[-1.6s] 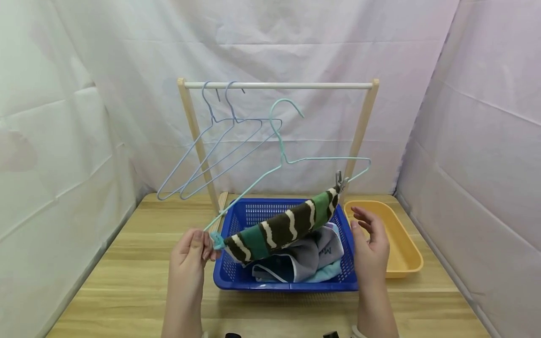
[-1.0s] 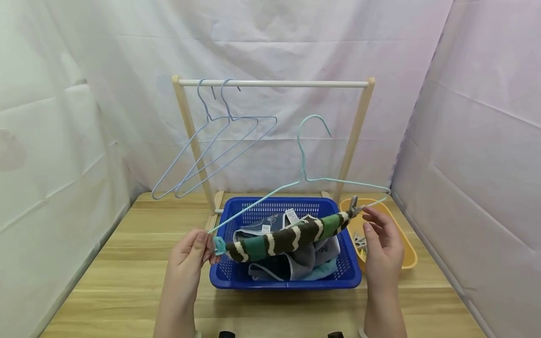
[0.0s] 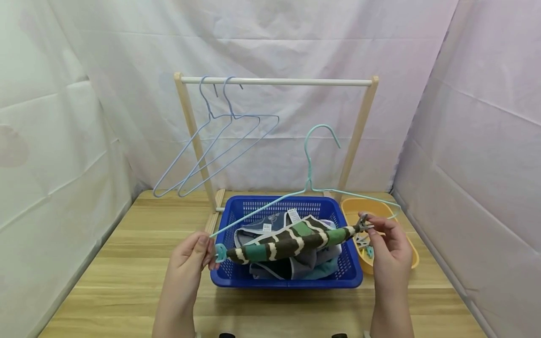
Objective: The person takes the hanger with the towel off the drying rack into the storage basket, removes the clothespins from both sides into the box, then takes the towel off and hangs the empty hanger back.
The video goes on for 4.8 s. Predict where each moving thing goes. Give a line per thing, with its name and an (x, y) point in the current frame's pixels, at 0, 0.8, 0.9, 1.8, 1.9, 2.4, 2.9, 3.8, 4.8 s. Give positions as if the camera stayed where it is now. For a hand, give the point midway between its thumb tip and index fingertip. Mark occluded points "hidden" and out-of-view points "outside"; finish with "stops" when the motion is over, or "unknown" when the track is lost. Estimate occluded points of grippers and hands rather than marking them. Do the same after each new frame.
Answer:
mint green wire hanger: (309, 189) (309, 190) (308, 190) (309, 190) (309, 191) (308, 188) (307, 187) (301, 183) (280, 161)
green and brown striped towel: (292, 242) (292, 244) (292, 244) (292, 244) (292, 244) (291, 243) (290, 243) (289, 246) (284, 232)
gray clothespin: (363, 223) (360, 224) (360, 224) (362, 226) (363, 226) (366, 226) (368, 227) (378, 228) (384, 221)
turquoise clothespin: (221, 253) (219, 251) (219, 251) (221, 254) (221, 254) (221, 253) (221, 253) (217, 251) (215, 237)
left hand: (207, 245) (205, 243) (205, 242) (206, 243) (207, 243) (207, 243) (207, 242) (204, 241) (199, 233)
right hand: (373, 223) (370, 221) (369, 221) (368, 227) (369, 227) (374, 227) (378, 227) (393, 229) (395, 220)

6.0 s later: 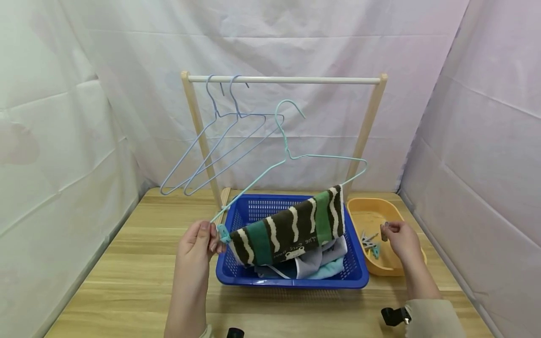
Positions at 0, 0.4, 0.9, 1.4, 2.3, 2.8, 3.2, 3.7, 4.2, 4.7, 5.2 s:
mint green wire hanger: (288, 158) (289, 158) (289, 156) (291, 157) (298, 143) (305, 146) (313, 149) (321, 154) (336, 164) (341, 168) (341, 168)
green and brown striped towel: (290, 230) (290, 231) (290, 231) (290, 231) (291, 221) (294, 225) (294, 229) (304, 226) (314, 232) (317, 234) (318, 235)
gray clothespin: (385, 232) (384, 242) (391, 255) stops
turquoise clothespin: (223, 234) (224, 233) (224, 232) (225, 232) (229, 219) (235, 219) (243, 221) (249, 224) (259, 228) (263, 229) (264, 231)
left hand: (209, 229) (209, 229) (209, 228) (210, 228) (215, 215) (222, 215) (230, 217) (237, 220) (248, 223) (253, 225) (254, 225)
right hand: (388, 228) (387, 235) (388, 236) (384, 224) (354, 206) (322, 213) (299, 222) (273, 230) (261, 231) (262, 230) (266, 232)

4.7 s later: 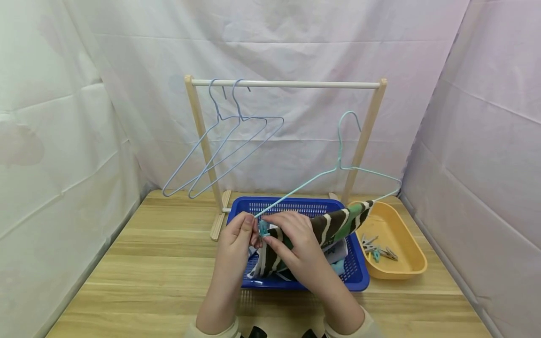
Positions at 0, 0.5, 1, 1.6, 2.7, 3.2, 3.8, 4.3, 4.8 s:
mint green wire hanger: (340, 168) (340, 169) (341, 170) (341, 170) (331, 162) (325, 159) (314, 153) (307, 150) (310, 153)
green and brown striped towel: (317, 234) (318, 235) (322, 234) (322, 235) (299, 232) (299, 230) (296, 227) stops
turquoise clothespin: (264, 228) (264, 230) (268, 230) (276, 230) (315, 225) (336, 225) (353, 226) (369, 228) (375, 234)
left hand: (254, 224) (254, 225) (256, 225) (253, 224) (240, 216) (232, 212) (224, 209) (220, 208) (219, 207)
right hand: (262, 229) (267, 231) (272, 230) (282, 229) (321, 225) (340, 225) (359, 224) (373, 225) (379, 228)

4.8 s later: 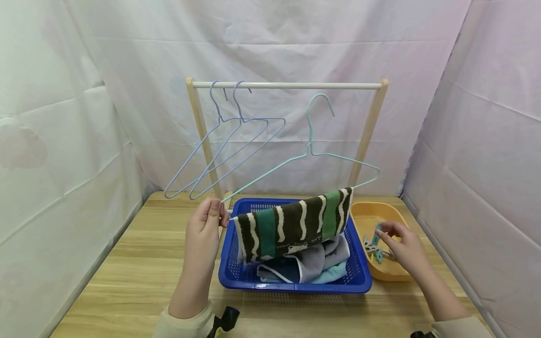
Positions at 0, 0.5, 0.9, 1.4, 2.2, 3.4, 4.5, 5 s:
turquoise clothespin: (377, 235) (383, 244) (383, 251) (380, 258) stops
right hand: (381, 229) (383, 239) (386, 249) (388, 252) (377, 234) (330, 220) (307, 211) (310, 210)

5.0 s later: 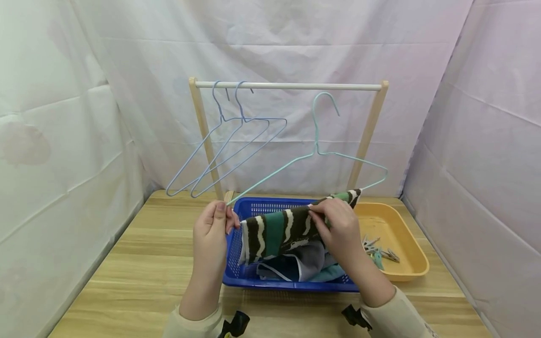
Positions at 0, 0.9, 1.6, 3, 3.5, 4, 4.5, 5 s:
mint green wire hanger: (317, 153) (310, 152) (309, 152) (284, 133) (271, 127) (263, 125) (253, 124) (246, 117)
green and brown striped towel: (297, 227) (297, 229) (299, 228) (296, 218) (293, 214) (289, 211) (288, 210) (288, 249)
left hand: (226, 209) (223, 211) (222, 210) (200, 204) (191, 203) (186, 201) (179, 201) (176, 201)
right hand: (309, 209) (321, 206) (324, 207) (317, 219) (316, 223) (314, 222) (311, 225) (307, 236)

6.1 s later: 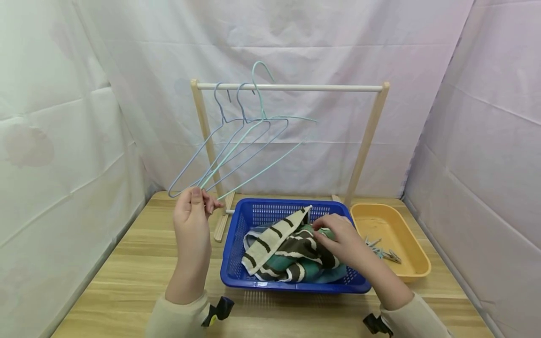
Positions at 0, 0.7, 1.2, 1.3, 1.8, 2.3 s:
left hand: (201, 193) (216, 177) (220, 181) (221, 183) (222, 189) (223, 190)

